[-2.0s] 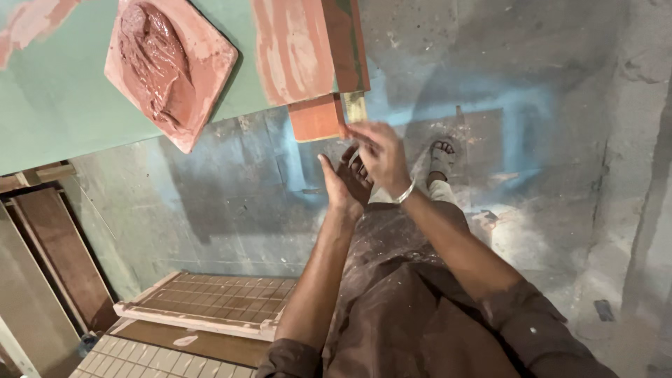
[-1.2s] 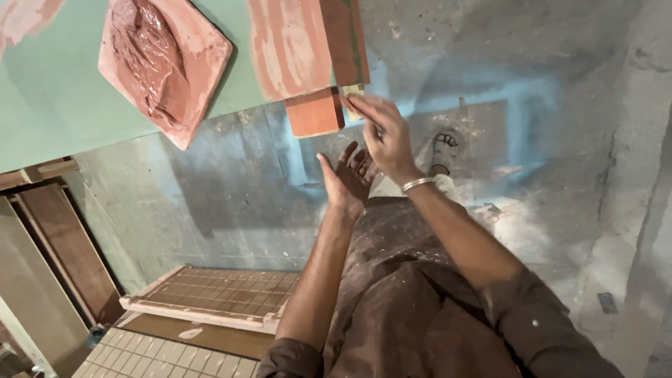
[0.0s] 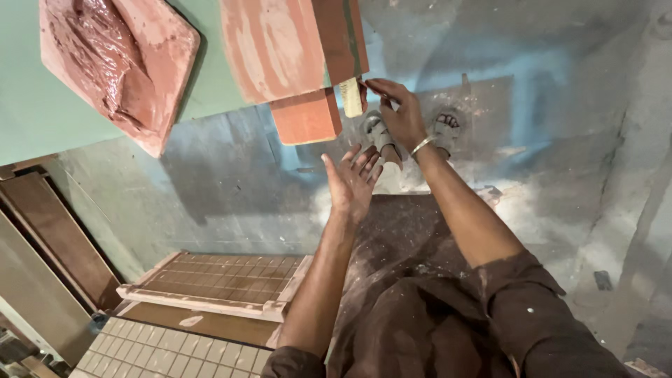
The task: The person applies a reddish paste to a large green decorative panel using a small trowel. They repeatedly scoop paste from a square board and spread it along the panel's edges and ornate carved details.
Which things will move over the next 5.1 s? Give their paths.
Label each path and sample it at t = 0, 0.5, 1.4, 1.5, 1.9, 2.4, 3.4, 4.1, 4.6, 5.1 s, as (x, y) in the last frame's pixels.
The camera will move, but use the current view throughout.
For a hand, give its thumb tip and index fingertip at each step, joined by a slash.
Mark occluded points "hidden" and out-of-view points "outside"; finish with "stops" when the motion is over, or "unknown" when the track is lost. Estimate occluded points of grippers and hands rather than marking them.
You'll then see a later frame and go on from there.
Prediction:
small flat putty scraper: (368, 90) (367, 87) (370, 118) hidden hidden hidden (336, 132) (340, 155) (145, 125) (106, 131)
left hand: (322, 157)/(359, 146) (321, 156)/(359, 143) (307, 165)/(345, 150) (300, 163)/(339, 148) (302, 146)/(343, 131) (308, 131)/(354, 114) (319, 147)/(359, 122) (316, 165)/(352, 143) (203, 183)/(232, 154) (159, 154)/(194, 129)
right hand: (386, 101)/(373, 81) (382, 97)/(367, 77) (368, 130)/(368, 115) (388, 125)/(387, 112) (354, 113)/(347, 99) (354, 122)/(341, 107) (357, 141)/(341, 138) (352, 162)/(335, 149) (166, 133)/(138, 120) (125, 144)/(108, 132)

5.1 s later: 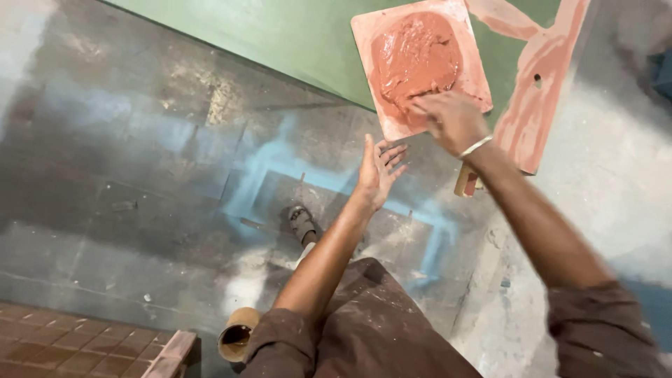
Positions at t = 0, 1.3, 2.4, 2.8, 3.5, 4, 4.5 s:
small flat putty scraper: (422, 105) (45, 66) outside outside outside outside outside
left hand: (368, 138)/(394, 140) outside/(58, 105) outside outside outside outside outside
right hand: (428, 122)/(418, 106) (51, 63)/(48, 53) outside outside outside outside outside

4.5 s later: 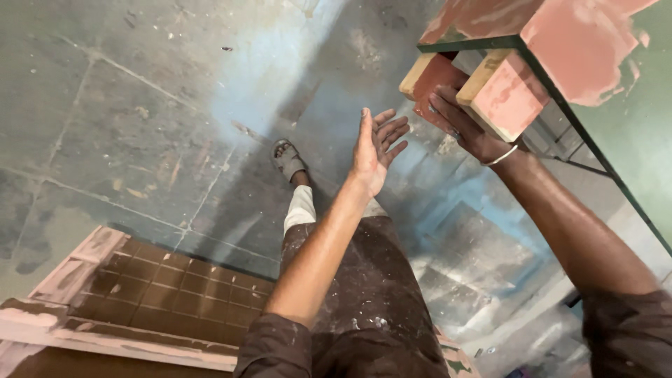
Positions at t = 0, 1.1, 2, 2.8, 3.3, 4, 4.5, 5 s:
small flat putty scraper: (441, 103) (460, 118) (621, 312) outside outside outside outside outside
left hand: (361, 112)/(393, 112) (419, 111)/(415, 70) (590, 337)/outside outside outside outside outside outside
right hand: (456, 122)/(433, 96) (476, 131)/(479, 110) (644, 319)/(630, 289) outside outside outside outside outside

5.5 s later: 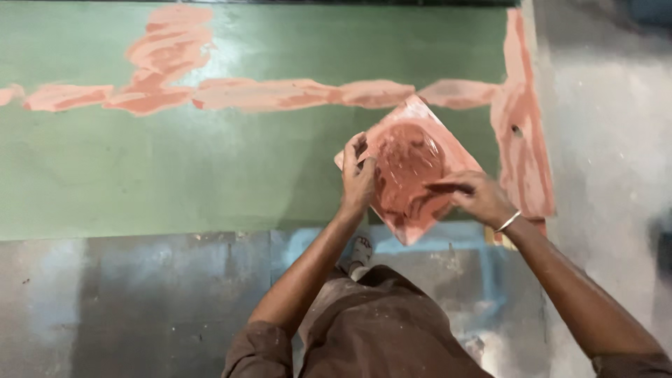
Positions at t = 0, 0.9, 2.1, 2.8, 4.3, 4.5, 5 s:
small flat putty scraper: (446, 188) outside outside outside outside outside outside
left hand: (373, 156)/(363, 135) outside outside (222, 3)/outside (300, 10)/outside (302, 8)/outside (348, 6)/outside
right hand: (452, 197)/(437, 185) outside outside outside outside outside outside

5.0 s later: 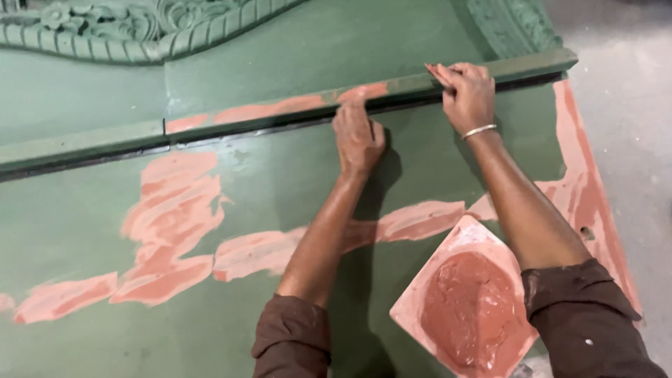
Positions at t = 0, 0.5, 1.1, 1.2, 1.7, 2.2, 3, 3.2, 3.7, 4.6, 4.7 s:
small flat putty scraper: (438, 76) (447, 76) (426, 71) (410, 82) (511, 67) (497, 86) (575, 55) (569, 59) (600, 53) (584, 45) (571, 46)
left hand: (370, 122)/(359, 89) (390, 122)/(374, 85) (386, 122)/(372, 86) (387, 122)/(373, 86) (417, 123)/(412, 88) (462, 121)/(457, 87) (499, 114)/(496, 81) (498, 115)/(495, 84) stops
right hand: (445, 89)/(437, 68) (458, 93)/(448, 82) (431, 81)/(419, 72) (422, 86)/(410, 77) (519, 79)/(507, 64) (513, 97)/(506, 76) (594, 61)/(579, 51) (587, 61)/(573, 51) (619, 61)/(601, 50) (599, 48)/(581, 44) (586, 51)/(570, 45)

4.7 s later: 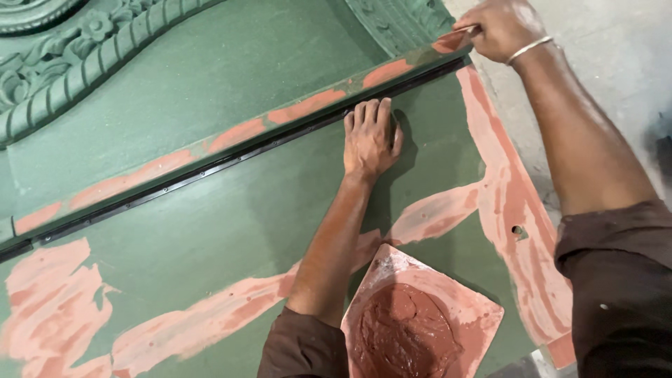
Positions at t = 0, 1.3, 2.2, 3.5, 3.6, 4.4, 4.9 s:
small flat putty scraper: (462, 31) outside (358, 353) (443, 308) (457, 330) outside (471, 363)
left hand: (398, 127)/(386, 99) outside outside (347, 372)/(332, 341) (348, 370)/(334, 338) (360, 364)/(350, 333) outside
right hand: (478, 35)/(461, 30) outside (367, 353)/(355, 347) (458, 318)/(459, 309) (462, 330)/(466, 326) outside outside/(479, 365)

